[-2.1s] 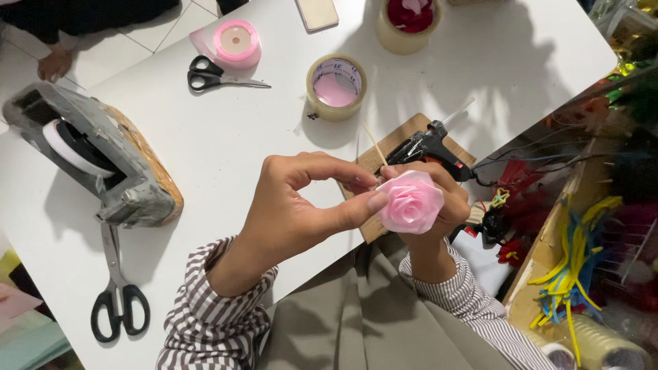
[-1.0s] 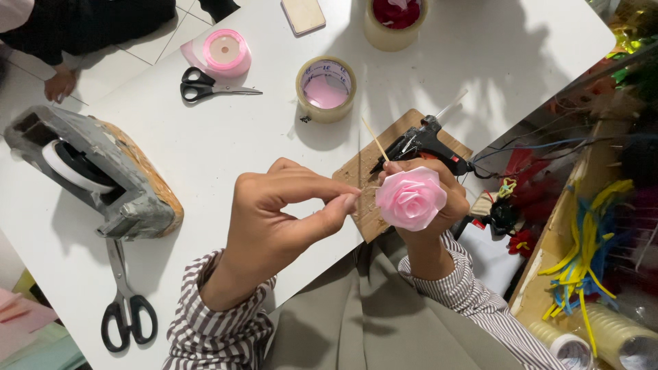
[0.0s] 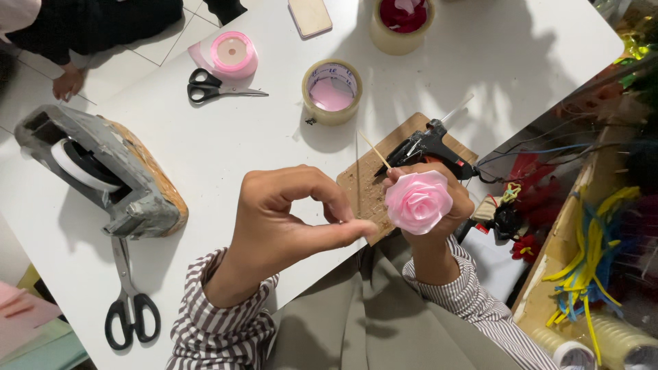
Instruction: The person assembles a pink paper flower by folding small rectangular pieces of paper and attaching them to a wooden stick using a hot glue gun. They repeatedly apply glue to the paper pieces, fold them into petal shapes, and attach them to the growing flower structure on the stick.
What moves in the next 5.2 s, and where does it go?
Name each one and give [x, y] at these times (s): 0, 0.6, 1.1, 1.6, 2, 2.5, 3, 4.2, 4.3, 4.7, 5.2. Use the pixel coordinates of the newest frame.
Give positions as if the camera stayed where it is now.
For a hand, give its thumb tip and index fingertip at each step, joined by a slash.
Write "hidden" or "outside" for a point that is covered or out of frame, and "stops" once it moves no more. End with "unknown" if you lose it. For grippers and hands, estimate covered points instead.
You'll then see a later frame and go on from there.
pink rose on a wooden stick: [417, 201] [420, 204] [414, 212] [412, 214] [399, 231] [389, 234] [407, 227] [269, 130] [267, 146] [230, 202] [236, 232]
left hand: [374, 225]/[347, 222] [359, 212]/[364, 210] [397, 230]/[388, 210] [398, 252]/[398, 142] [415, 218]/[391, 233] [424, 264]/[442, 199] [377, 292]/[379, 200] [258, 122]/[262, 125] [257, 138]/[256, 135] [220, 192]/[220, 191] [219, 226]/[221, 219]
right hand: [436, 188]/[408, 179] [442, 188]/[412, 181] [410, 196]/[404, 191] [393, 191]/[399, 179] [391, 200]/[385, 201] [399, 222]/[395, 220] [392, 205]/[386, 192] [407, 148]/[406, 142] [431, 134]/[421, 136] [346, 107]/[333, 106] [333, 76]/[336, 80]

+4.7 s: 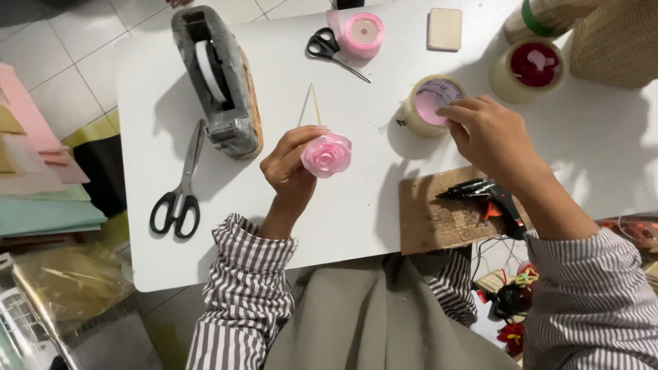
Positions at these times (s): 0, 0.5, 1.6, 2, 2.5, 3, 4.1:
pink rose on a wooden stick: [326, 155] [325, 182] [343, 189] stops
black hot glue gun: [485, 192] [485, 192] [485, 192] [493, 187] [495, 218] [550, 258] [548, 253]
small pink paper piece: hidden hidden [441, 213] [422, 211] [419, 209] [455, 230] [461, 235]
left hand: [326, 143]/[326, 142] [319, 171]/[322, 165] [445, 222]/[434, 189] [415, 206]/[422, 205] [422, 213]/[415, 193] [450, 229]/[447, 212] [457, 235]/[451, 211]
right hand: [453, 122]/[440, 115] [443, 88]/[442, 94] [450, 205]/[445, 198] [502, 204]/[521, 196] [499, 225]/[518, 213] [533, 273]/[536, 252] [531, 267]/[536, 255]

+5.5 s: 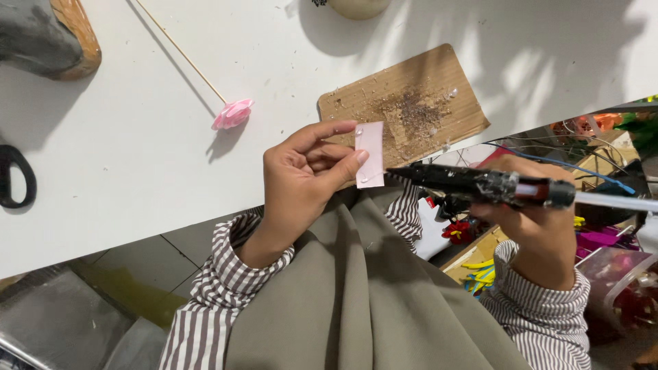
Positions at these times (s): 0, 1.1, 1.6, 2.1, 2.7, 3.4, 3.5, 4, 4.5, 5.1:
black hot glue gun: [485, 185] [437, 101] stops
small pink paper piece: [369, 155] [382, 212] [383, 219] [385, 202] [389, 197] [379, 169] [382, 174] [385, 178] [387, 178] [407, 176]
left hand: [363, 156]/[352, 127] [384, 198]/[389, 185] [387, 205]/[395, 201] [385, 191]/[392, 185] [382, 194]/[390, 198] [370, 168]/[376, 167] [372, 170]/[377, 169] [375, 178]/[379, 176] [375, 177]/[379, 176] [403, 188]/[408, 176]
right hand: [468, 206]/[479, 192] [405, 195]/[391, 186] [408, 199]/[399, 202] [407, 200]/[402, 176] [407, 184]/[407, 152] [401, 198]/[407, 195] [399, 200]/[394, 202] [404, 202]/[421, 186] [393, 200]/[404, 204] [423, 193]/[434, 194]

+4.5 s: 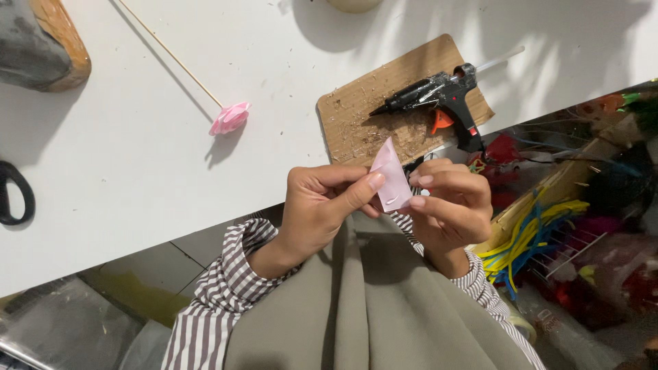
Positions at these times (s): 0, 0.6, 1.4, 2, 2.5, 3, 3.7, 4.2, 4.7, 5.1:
black hot glue gun: [437, 94] [437, 94] [437, 94] [437, 94] [437, 94] [437, 94] [437, 94] [437, 94] [439, 107] [504, 135]
small pink paper piece: [391, 179] [410, 175] [420, 167] [418, 178] [423, 181] [435, 171] [426, 168] [390, 151] [380, 154] [377, 156]
left hand: [378, 178]/[382, 177] [407, 188]/[412, 175] [426, 183]/[417, 182] [412, 185]/[410, 162] [413, 171]/[410, 174] [418, 185]/[426, 151] [422, 177]/[418, 160] [384, 157]/[382, 151] [370, 157]/[374, 145] [370, 158]/[370, 144]
right hand: [397, 201]/[408, 204] [427, 191]/[439, 191] [444, 191]/[436, 166] [432, 190]/[428, 194] [436, 204]/[422, 196] [438, 188]/[433, 199] [423, 188]/[427, 201] [456, 170]/[451, 167] [439, 129]/[462, 114] [473, 163]/[495, 154]

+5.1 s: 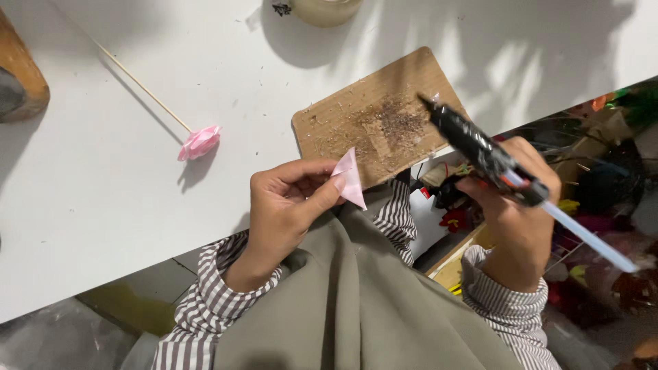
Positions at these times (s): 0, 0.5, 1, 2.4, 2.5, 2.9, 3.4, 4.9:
black hot glue gun: [483, 151] [479, 214] [477, 211] [436, 107] [438, 100] [429, 97] stops
small pink paper piece: [351, 179] [380, 191] [380, 193] [356, 192] [355, 189] [357, 207] [365, 228] [365, 218]
left hand: [344, 181]/[344, 166] [375, 194]/[375, 181] [373, 197]/[374, 183] [349, 196]/[349, 181] [348, 192]/[348, 179] [351, 208]/[354, 193] [361, 226]/[367, 213] [362, 234]/[364, 223]
right hand: [452, 182]/[475, 171] [460, 234]/[464, 207] [456, 230]/[462, 210] [473, 122]/[473, 140] [478, 116]/[475, 115] [401, 176]/[413, 192] [369, 198]/[381, 206] [375, 210]/[387, 212]

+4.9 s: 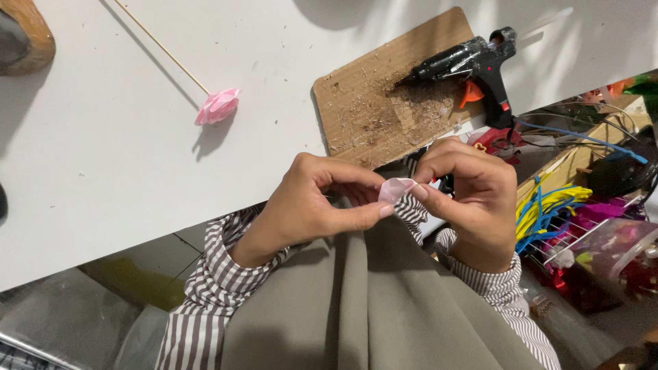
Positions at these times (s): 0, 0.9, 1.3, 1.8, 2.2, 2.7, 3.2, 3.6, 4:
small pink paper piece: [396, 191] [398, 193] [395, 164] [397, 173] [406, 166] [409, 166] [402, 167] [397, 175] [402, 179]
left hand: [393, 207]/[395, 196] [393, 196]/[393, 198] [382, 174]/[388, 167] [387, 178]/[389, 172] [395, 181]/[396, 173] [403, 182]/[405, 172] [405, 191]/[401, 178] [395, 185]/[389, 183] [397, 190]/[390, 188]
right hand: [407, 183]/[418, 186] [419, 184]/[413, 175] [454, 206]/[440, 201] [408, 185]/[405, 193] [411, 184]/[408, 196] [410, 181]/[424, 174] [408, 175]/[406, 149] [452, 167]/[438, 150] [406, 191]/[405, 169]

